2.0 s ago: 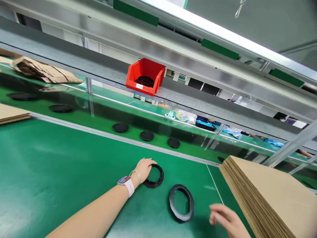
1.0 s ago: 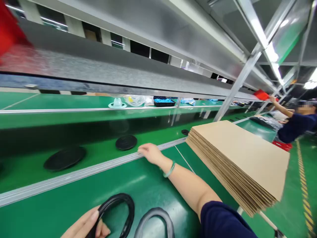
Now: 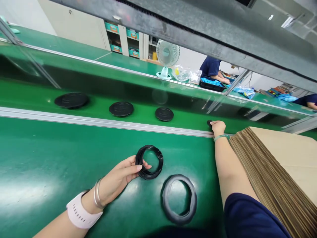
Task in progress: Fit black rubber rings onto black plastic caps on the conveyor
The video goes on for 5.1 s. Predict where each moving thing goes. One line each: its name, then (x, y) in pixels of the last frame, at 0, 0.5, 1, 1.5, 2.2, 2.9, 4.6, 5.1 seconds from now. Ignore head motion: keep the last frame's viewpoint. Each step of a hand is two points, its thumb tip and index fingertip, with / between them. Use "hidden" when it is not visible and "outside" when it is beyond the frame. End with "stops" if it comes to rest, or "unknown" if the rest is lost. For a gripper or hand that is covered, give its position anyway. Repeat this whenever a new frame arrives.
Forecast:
black rubber ring: (149, 162) (151, 160) (144, 159) (143, 159) (141, 157) (147, 158) hidden (183, 117)
black plastic cap: (210, 124) (200, 115) (144, 157) (144, 157) (143, 156) (146, 158) hidden (183, 116)
left hand: (144, 165)/(146, 163) (146, 173)/(144, 165) (147, 171)/(141, 156) (147, 172)/(139, 158) (147, 170)/(137, 158) (142, 160)/(140, 156) unknown
right hand: (211, 123)/(212, 124) (199, 113)/(199, 113) (146, 158)/(145, 157) (145, 161)/(146, 160) (147, 158)/(142, 152) (146, 152)/(149, 149) unknown

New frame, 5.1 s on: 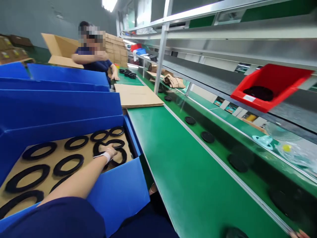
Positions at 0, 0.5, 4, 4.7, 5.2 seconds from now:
bunch of black rubber rings: hidden hidden (78, 142) (68, 144) (101, 140)

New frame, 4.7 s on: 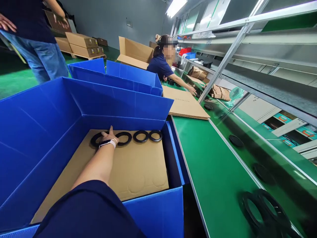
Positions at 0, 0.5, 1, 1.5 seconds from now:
bunch of black rubber rings: (119, 138) (145, 144) (175, 169) (251, 235)
left hand: (120, 138)/(111, 129) (150, 144)/(148, 138) unknown

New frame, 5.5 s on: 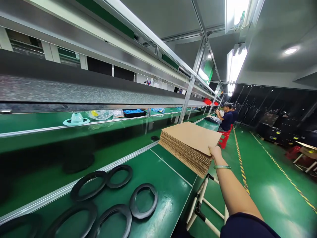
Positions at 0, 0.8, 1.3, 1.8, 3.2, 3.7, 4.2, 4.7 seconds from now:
black rubber ring: hidden hidden hidden hidden (96, 203) (94, 211) (90, 213) (91, 213)
black plastic cap: (155, 138) (155, 138) (155, 138) (155, 138) (148, 143) (118, 151) (93, 201) (95, 203)

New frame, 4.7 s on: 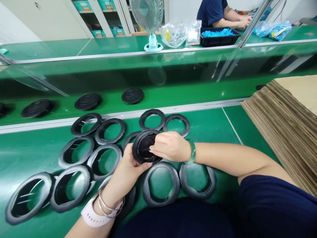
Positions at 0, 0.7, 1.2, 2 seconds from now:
left hand: (153, 161)/(142, 146) (153, 163)/(143, 148) (153, 162)/(142, 147) (149, 157)/(140, 142)
right hand: (149, 151)/(154, 150) (151, 153)/(153, 150) (152, 151)/(147, 145) (152, 141)/(158, 137)

